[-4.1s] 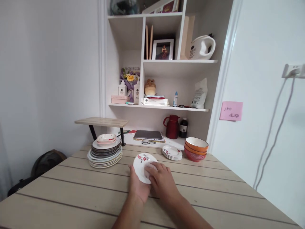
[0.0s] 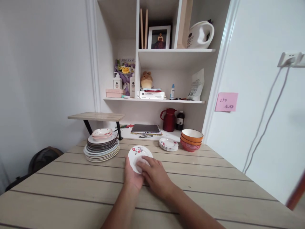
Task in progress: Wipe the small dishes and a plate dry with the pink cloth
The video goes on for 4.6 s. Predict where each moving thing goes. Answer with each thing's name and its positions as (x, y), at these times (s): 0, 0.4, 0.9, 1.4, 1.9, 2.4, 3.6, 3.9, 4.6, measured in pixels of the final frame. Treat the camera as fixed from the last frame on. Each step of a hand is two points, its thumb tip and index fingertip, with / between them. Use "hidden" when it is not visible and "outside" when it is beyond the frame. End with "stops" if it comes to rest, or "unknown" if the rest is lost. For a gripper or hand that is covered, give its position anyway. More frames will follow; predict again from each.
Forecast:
small round white plate with red flowers: (140, 160) (152, 165) (153, 164) (144, 161) (141, 161) (151, 166) (148, 163) (149, 162) (153, 160)
pale pink cloth: (142, 164) (149, 159) (146, 162) (141, 165) (144, 163) (152, 159) (146, 160) (150, 162) (160, 161)
left hand: (131, 156)/(141, 152) (143, 156)/(152, 155) (142, 156)/(151, 156) (133, 157)/(144, 154) (130, 158)/(140, 152) (140, 158)/(151, 155) (136, 155)/(146, 155) (138, 156)/(132, 151) (160, 168)/(164, 160)
right hand: (146, 173)/(137, 164) (151, 162)/(144, 155) (148, 166)/(140, 160) (143, 172)/(134, 166) (149, 171)/(139, 164) (156, 161)/(150, 156) (153, 156)/(147, 156) (157, 156)/(149, 155) (162, 151)/(152, 154)

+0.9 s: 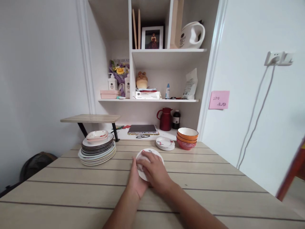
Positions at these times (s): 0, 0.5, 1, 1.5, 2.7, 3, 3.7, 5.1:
small round white plate with red flowers: (150, 165) (140, 162) (137, 162) (147, 167) (144, 164) (146, 163) (149, 160) (147, 162)
pale pink cloth: (142, 163) (137, 167) (140, 164) (148, 160) (142, 160) (147, 163) (156, 162) (151, 161)
left hand: (138, 157)/(147, 157) (129, 159)/(141, 155) (127, 159)/(136, 153) (136, 160)/(147, 156) (132, 157)/(143, 156) (134, 158)/(128, 153) (156, 169)/(160, 160) (151, 167)/(156, 159)
right hand: (144, 167)/(137, 161) (139, 174)/(130, 168) (145, 172)/(135, 165) (152, 162)/(146, 156) (149, 157)/(143, 157) (154, 156)/(146, 156) (158, 151)/(148, 155) (156, 153)/(148, 156)

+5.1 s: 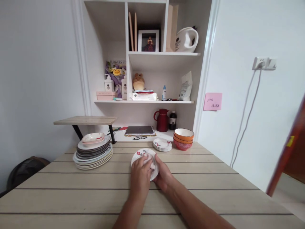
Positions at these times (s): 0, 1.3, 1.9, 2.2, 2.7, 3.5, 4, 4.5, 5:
small round white plate with red flowers: (145, 164) (145, 163) (142, 170) (147, 164) (145, 169) (146, 166) (142, 157) (146, 161) (152, 155)
pale pink cloth: (149, 163) (148, 163) (135, 163) (155, 167) (136, 159) (139, 163) (124, 156) (132, 155) (140, 163)
left hand: (148, 169)/(154, 160) (147, 169)/(150, 159) (135, 163)/(133, 154) (152, 172)/(154, 158) (132, 164)/(132, 156) (136, 168)/(137, 160) (124, 156)/(122, 150) (136, 153)/(133, 150) (145, 159)/(144, 159)
right hand: (154, 155)/(145, 157) (155, 154)/(146, 157) (149, 157)/(141, 160) (155, 154)/(146, 157) (151, 157)/(145, 161) (149, 164)/(148, 161) (146, 157)/(147, 160) (150, 154)/(147, 155) (157, 151)/(155, 154)

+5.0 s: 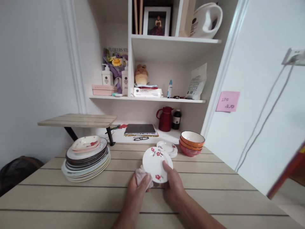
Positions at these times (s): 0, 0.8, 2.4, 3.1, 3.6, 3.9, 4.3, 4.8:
small round white plate with red flowers: (157, 165) (172, 151) (167, 147) stops
pale pink cloth: (142, 177) (147, 177) (147, 177) hidden hidden hidden (138, 173) (128, 174)
small square dish with red motif: (86, 143) (86, 143) (86, 143) (86, 143) (86, 147) (84, 146) (107, 146) (145, 175)
left hand: (150, 174)/(147, 170) (152, 176)/(149, 172) (153, 177)/(151, 172) (146, 169)/(144, 166) unknown
right hand: (162, 161)/(160, 164) (173, 150)/(173, 152) (171, 153)/(168, 157) (93, 153)/(87, 147) (87, 153)/(92, 150) (83, 147)/(87, 146) (107, 148)/(110, 147) (147, 183)/(145, 181)

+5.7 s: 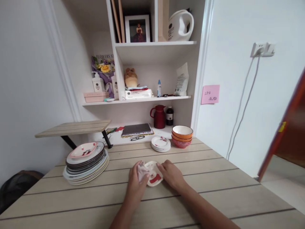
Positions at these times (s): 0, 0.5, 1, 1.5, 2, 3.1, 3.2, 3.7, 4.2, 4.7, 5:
pale pink cloth: (143, 171) (143, 172) (139, 169) (151, 176) (156, 182) (161, 182) (161, 183) (156, 177) (163, 187) (154, 179) (157, 179)
left hand: (146, 173)/(140, 163) (142, 178)/(140, 161) (143, 170)/(135, 157) (148, 184)/(155, 170) (150, 184)/(155, 172) (158, 184)/(162, 172) (158, 188)/(163, 176) (155, 181)/(155, 173) (160, 195)/(165, 180) (156, 183)/(154, 170) (161, 188)/(157, 171)
right hand: (159, 165)/(162, 174) (154, 178)/(155, 167) (157, 162)/(148, 161) (159, 160)/(149, 165) (159, 163)/(151, 162) (160, 162)/(153, 158) (160, 161)/(152, 160) (160, 161)/(153, 156) (161, 160)/(153, 171) (159, 170)/(153, 157) (159, 163)/(152, 165)

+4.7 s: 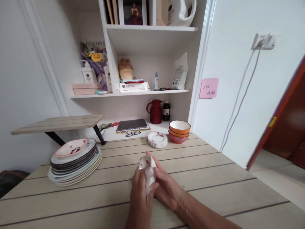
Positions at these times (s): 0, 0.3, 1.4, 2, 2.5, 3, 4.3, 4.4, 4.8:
pale pink cloth: (149, 178) (153, 177) (157, 184) (148, 178) (156, 181) (147, 179) (155, 180) (155, 181) (149, 177)
left hand: (152, 182)/(149, 168) (157, 186)/(153, 169) (160, 195)/(161, 180) (152, 180)/(151, 172) (154, 189)/(160, 179) (151, 180)/(151, 172) (152, 187)/(158, 177) (151, 187)/(158, 176) (152, 183)/(151, 170)
right hand: (155, 168)/(149, 153) (155, 161)/(147, 162) (159, 157)/(145, 172) (154, 170)/(149, 156) (160, 158)/(148, 172) (153, 168)/(150, 155) (155, 158)/(147, 171) (156, 157)/(146, 170) (154, 166)/(148, 158)

